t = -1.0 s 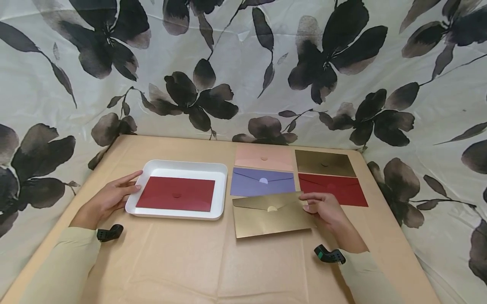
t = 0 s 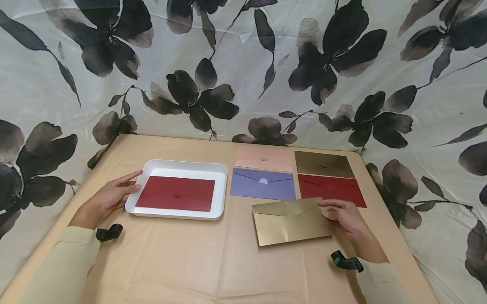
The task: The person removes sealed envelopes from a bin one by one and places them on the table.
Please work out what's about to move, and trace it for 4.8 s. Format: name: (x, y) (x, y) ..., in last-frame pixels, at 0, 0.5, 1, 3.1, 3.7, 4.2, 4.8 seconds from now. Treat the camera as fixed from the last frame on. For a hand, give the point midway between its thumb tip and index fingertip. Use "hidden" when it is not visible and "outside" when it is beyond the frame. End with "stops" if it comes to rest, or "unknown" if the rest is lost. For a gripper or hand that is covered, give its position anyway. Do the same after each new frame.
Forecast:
gold envelope: (293, 222) (307, 223) (317, 223) (336, 226) stops
right hand: (318, 209) (334, 212) (345, 216) (365, 221) (369, 221) unknown

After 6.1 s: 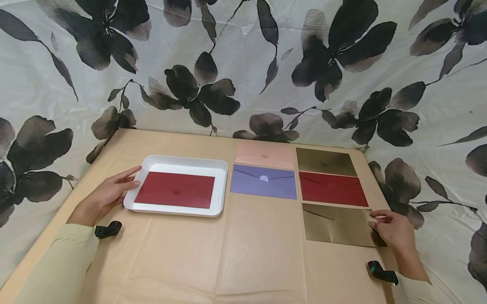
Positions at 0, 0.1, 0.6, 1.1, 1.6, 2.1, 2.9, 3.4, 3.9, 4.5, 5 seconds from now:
right hand: (374, 219) (374, 219) (372, 219) (371, 219) (368, 219) (367, 218) (367, 219) (367, 218) (367, 218) (366, 216) (349, 212)

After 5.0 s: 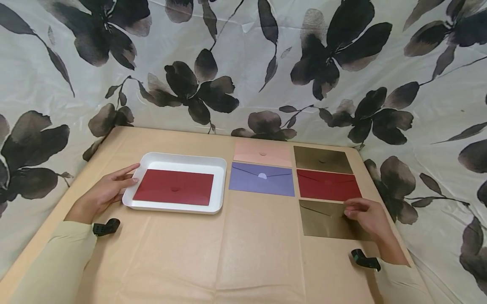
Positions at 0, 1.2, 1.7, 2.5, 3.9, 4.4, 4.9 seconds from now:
right hand: (346, 209) (324, 206) (314, 207) (294, 204) (263, 195) (241, 190) (227, 185)

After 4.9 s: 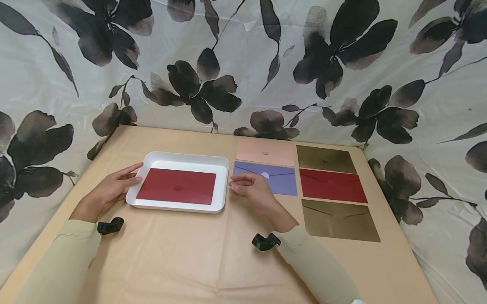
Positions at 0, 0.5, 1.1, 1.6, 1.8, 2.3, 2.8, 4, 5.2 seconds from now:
red envelope with heart seal: (177, 187) (177, 187) (177, 187) (176, 185) (176, 184) (175, 182) (181, 179) (205, 187) (231, 191)
right hand: (229, 184) (216, 180) (208, 168) (202, 176) (199, 177) (199, 181) (205, 180) (233, 188) (259, 193)

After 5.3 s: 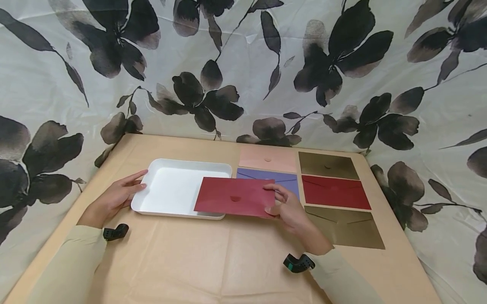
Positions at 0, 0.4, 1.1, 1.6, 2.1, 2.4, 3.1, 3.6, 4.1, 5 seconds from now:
red envelope with heart seal: (236, 197) (241, 197) (250, 200) (256, 201) (260, 204) (262, 206) (265, 209) (266, 210) (267, 212) (264, 215)
right hand: (263, 199) (269, 200) (277, 203) (283, 205) (288, 209) (289, 210) (292, 213) (294, 215) (294, 217) (292, 220)

